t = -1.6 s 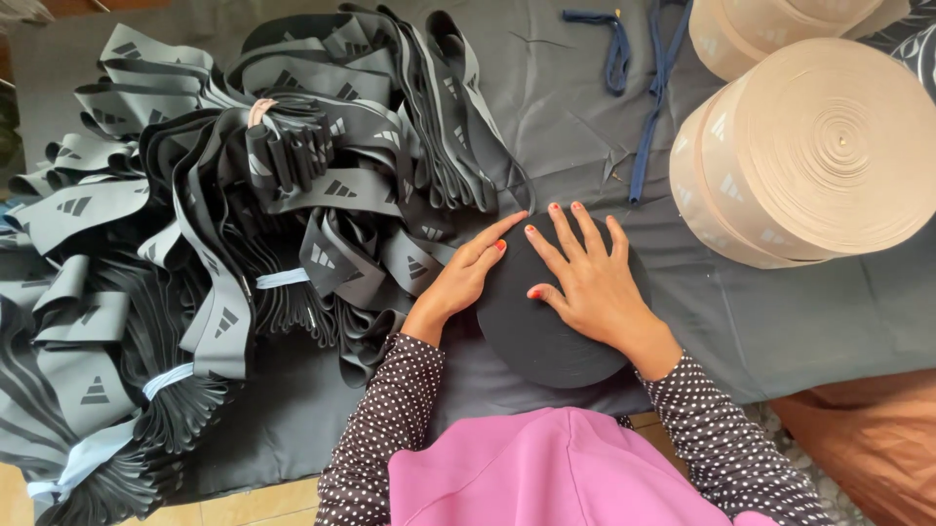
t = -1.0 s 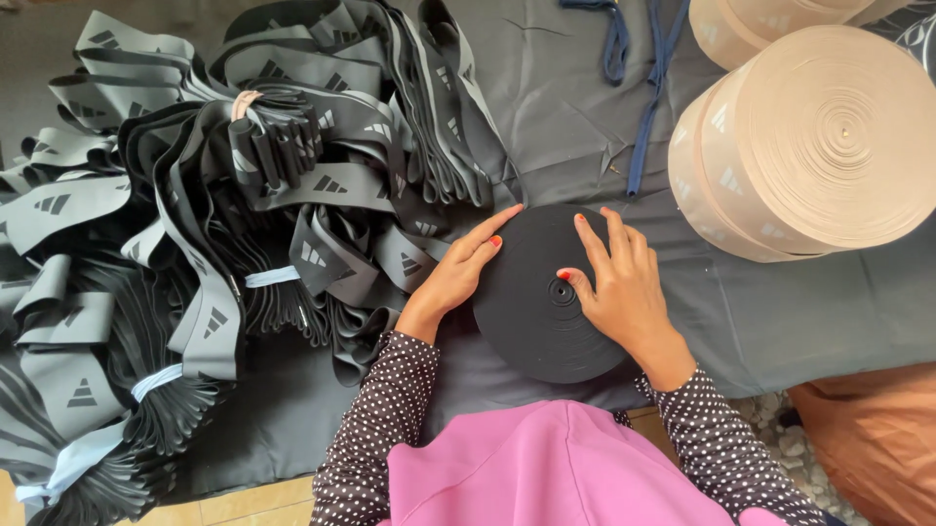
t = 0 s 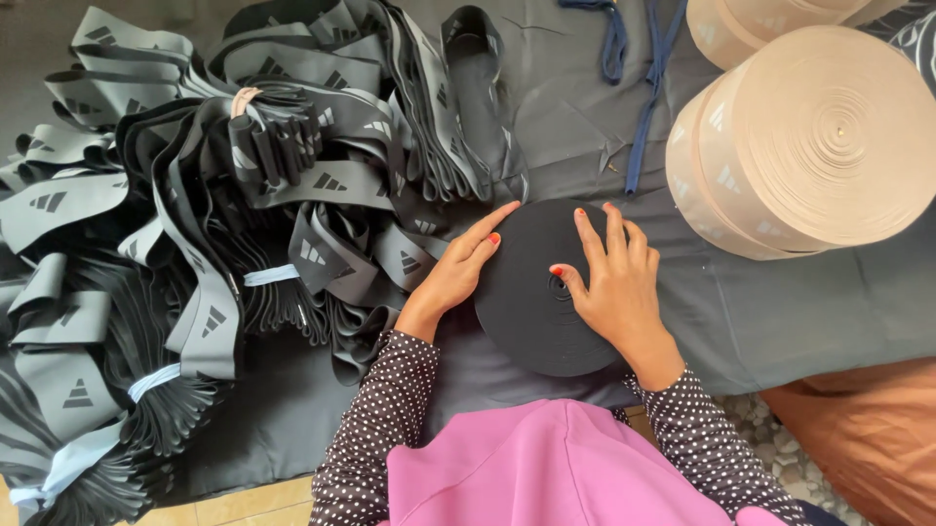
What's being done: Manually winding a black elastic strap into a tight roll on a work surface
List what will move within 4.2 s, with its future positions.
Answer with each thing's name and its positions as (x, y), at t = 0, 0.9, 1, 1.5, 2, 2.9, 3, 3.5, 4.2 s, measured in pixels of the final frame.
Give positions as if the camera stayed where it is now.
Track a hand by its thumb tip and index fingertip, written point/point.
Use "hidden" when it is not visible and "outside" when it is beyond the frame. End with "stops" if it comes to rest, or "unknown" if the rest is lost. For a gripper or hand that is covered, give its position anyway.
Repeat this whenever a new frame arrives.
right hand: (551, 267)/(578, 211) (544, 271)/(559, 211) (553, 269)/(579, 212) (541, 274)/(541, 211) (549, 274)/(563, 212) (516, 287)/(516, 221) (517, 288)/(517, 224) (559, 266)/(581, 210) (546, 260)/(543, 211)

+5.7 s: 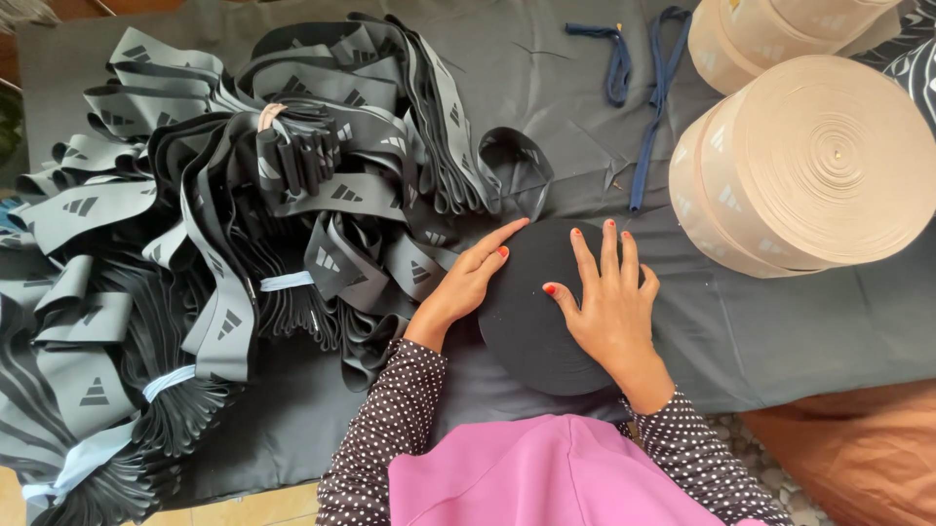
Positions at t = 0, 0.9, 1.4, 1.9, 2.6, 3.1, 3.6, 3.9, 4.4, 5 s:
right hand: (547, 287)/(577, 231) (560, 269)/(580, 215) (545, 286)/(574, 226) (539, 299)/(550, 232) (545, 292)/(560, 228) (536, 313)/(532, 245) (542, 303)/(567, 239) (540, 310)/(554, 241) (543, 299)/(558, 235) (540, 301)/(554, 236)

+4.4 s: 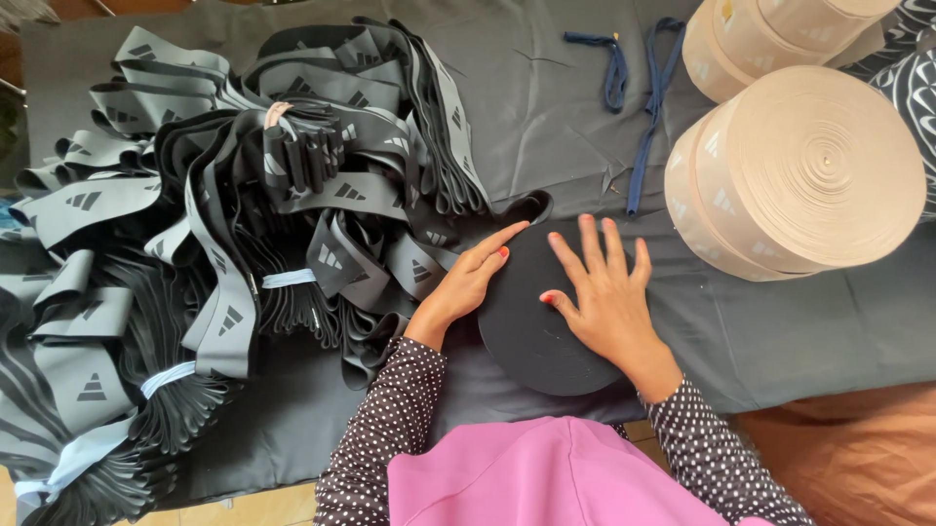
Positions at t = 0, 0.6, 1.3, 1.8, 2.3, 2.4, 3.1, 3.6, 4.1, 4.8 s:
left hand: (506, 252)/(524, 225) (506, 252)/(524, 225) (506, 251)/(521, 217) (503, 244)/(526, 224) (502, 247)/(520, 212) (499, 247)/(512, 208) (506, 248)/(530, 228) (500, 242)/(526, 225) (500, 242)/(520, 218) (498, 245)/(525, 226)
right hand: (542, 297)/(556, 234) (538, 300)/(553, 235) (541, 298)/(566, 234) (536, 309)/(544, 240) (528, 311)/(532, 236) (515, 308)/(520, 232) (563, 288)/(585, 234) (551, 282)/(548, 227) (536, 286)/(543, 222) (555, 279)/(561, 226)

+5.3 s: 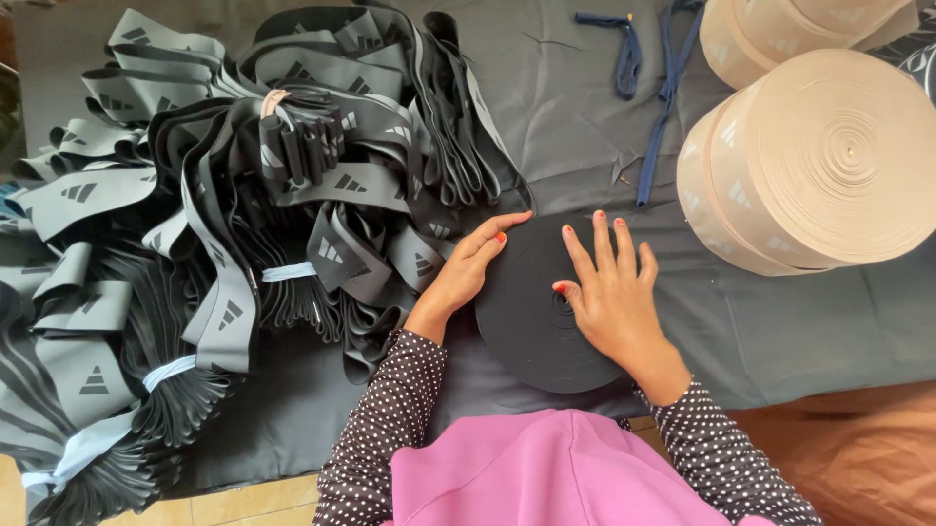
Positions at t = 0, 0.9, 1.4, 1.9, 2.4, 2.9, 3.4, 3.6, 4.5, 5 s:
right hand: (556, 280)/(569, 225) (551, 284)/(556, 222) (555, 277)/(589, 222) (552, 281)/(569, 221) (543, 285)/(546, 225) (556, 280)/(581, 221) (555, 278)/(557, 214) (561, 274)/(572, 219) (546, 304)/(545, 233) (564, 272)/(591, 213)

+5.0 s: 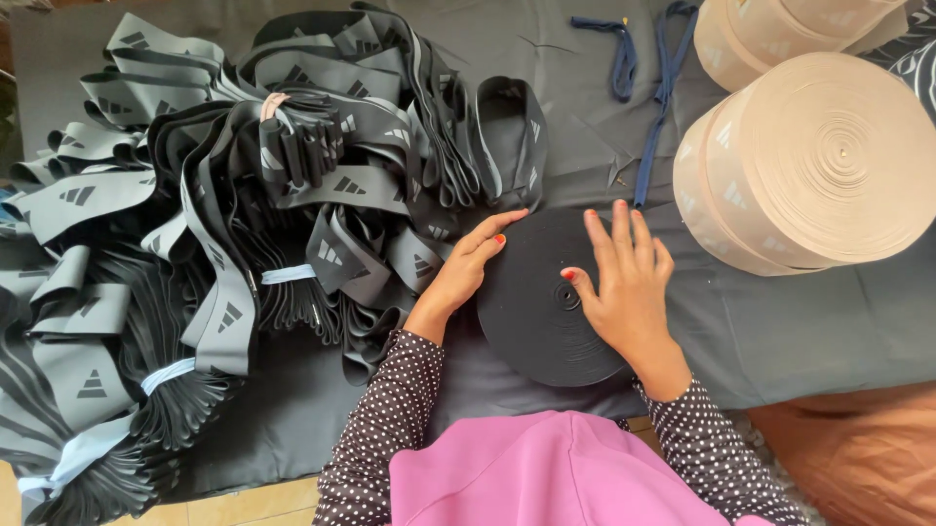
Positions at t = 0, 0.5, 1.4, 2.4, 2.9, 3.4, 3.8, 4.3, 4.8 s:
right hand: (563, 272)/(589, 214) (553, 275)/(562, 218) (561, 268)/(583, 215) (561, 287)/(587, 234) (553, 282)/(549, 222) (561, 274)/(584, 217) (554, 276)/(569, 215) (531, 295)/(539, 224) (564, 277)/(589, 222)

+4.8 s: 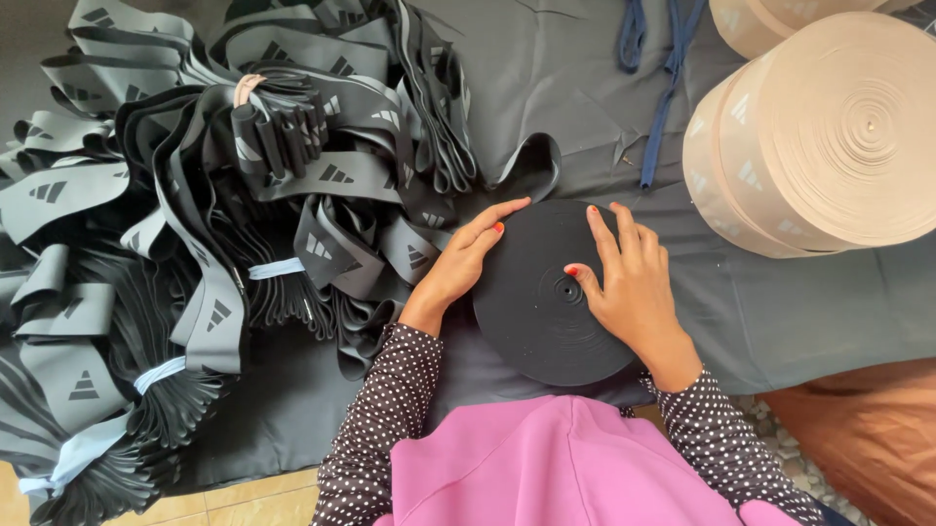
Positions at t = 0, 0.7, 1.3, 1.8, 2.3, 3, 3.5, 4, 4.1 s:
right hand: (565, 265)/(591, 206) (540, 275)/(548, 203) (567, 275)/(597, 213) (555, 277)/(553, 214) (563, 265)/(589, 204) (555, 272)/(571, 206) (569, 261)/(595, 200) (562, 256)/(569, 199) (566, 249)/(567, 199)

